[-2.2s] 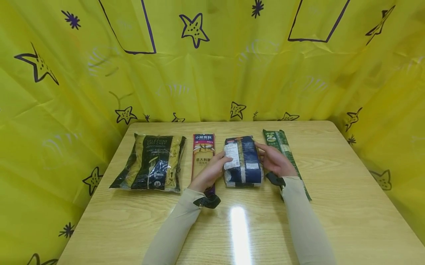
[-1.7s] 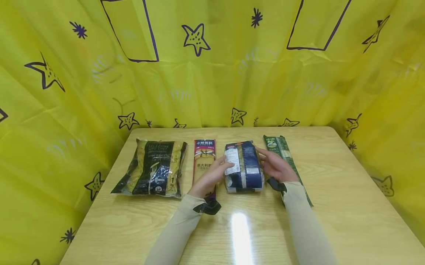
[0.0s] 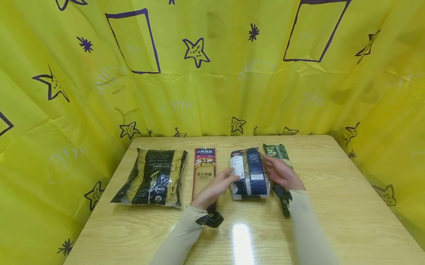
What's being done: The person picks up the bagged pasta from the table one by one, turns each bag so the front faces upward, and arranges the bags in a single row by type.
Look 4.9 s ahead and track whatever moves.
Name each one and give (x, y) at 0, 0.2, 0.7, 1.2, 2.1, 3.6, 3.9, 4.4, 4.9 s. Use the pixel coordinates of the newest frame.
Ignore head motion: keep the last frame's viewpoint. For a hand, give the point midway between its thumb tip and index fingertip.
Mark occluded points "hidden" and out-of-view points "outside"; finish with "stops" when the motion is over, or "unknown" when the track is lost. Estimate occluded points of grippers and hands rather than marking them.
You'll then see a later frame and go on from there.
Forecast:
blue Agnesi pasta bag: (249, 174) (251, 173) (253, 173) (256, 172) (249, 171) (234, 171) (232, 173) (233, 171) (236, 172)
left hand: (240, 172) (241, 172) (242, 174) (245, 175) (241, 171) (228, 165) (226, 168) (229, 168) (231, 169)
right hand: (265, 155) (266, 154) (270, 153) (273, 152) (265, 148) (245, 155) (250, 156) (253, 163) (249, 166)

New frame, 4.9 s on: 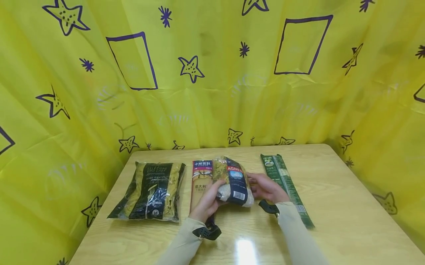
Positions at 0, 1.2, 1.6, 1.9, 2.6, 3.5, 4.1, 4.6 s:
blue Agnesi pasta bag: (232, 182) (239, 186) stops
left hand: (228, 179) (228, 183) (226, 182) (227, 181) (246, 171) (287, 199) stops
right hand: (246, 176) (255, 177) (255, 175) (259, 173) (285, 169) (297, 182) stops

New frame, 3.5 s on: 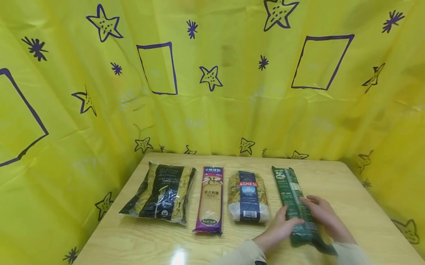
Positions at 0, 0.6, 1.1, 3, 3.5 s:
green Olivoila spaghetti pack: (295, 205) (293, 205) (294, 206) (303, 207) (308, 208)
left hand: (298, 213) (298, 213) (299, 214) (303, 218) (307, 220)
right hand: (310, 197) (310, 199) (309, 200) (314, 205) (321, 205)

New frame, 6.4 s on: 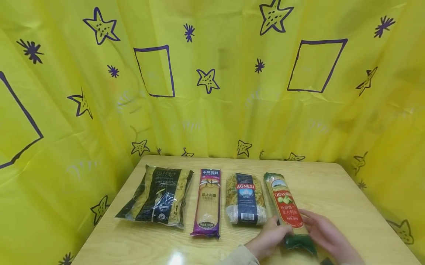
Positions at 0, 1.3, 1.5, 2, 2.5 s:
right hand: (305, 210) (309, 207) (311, 207) (314, 207) (314, 205)

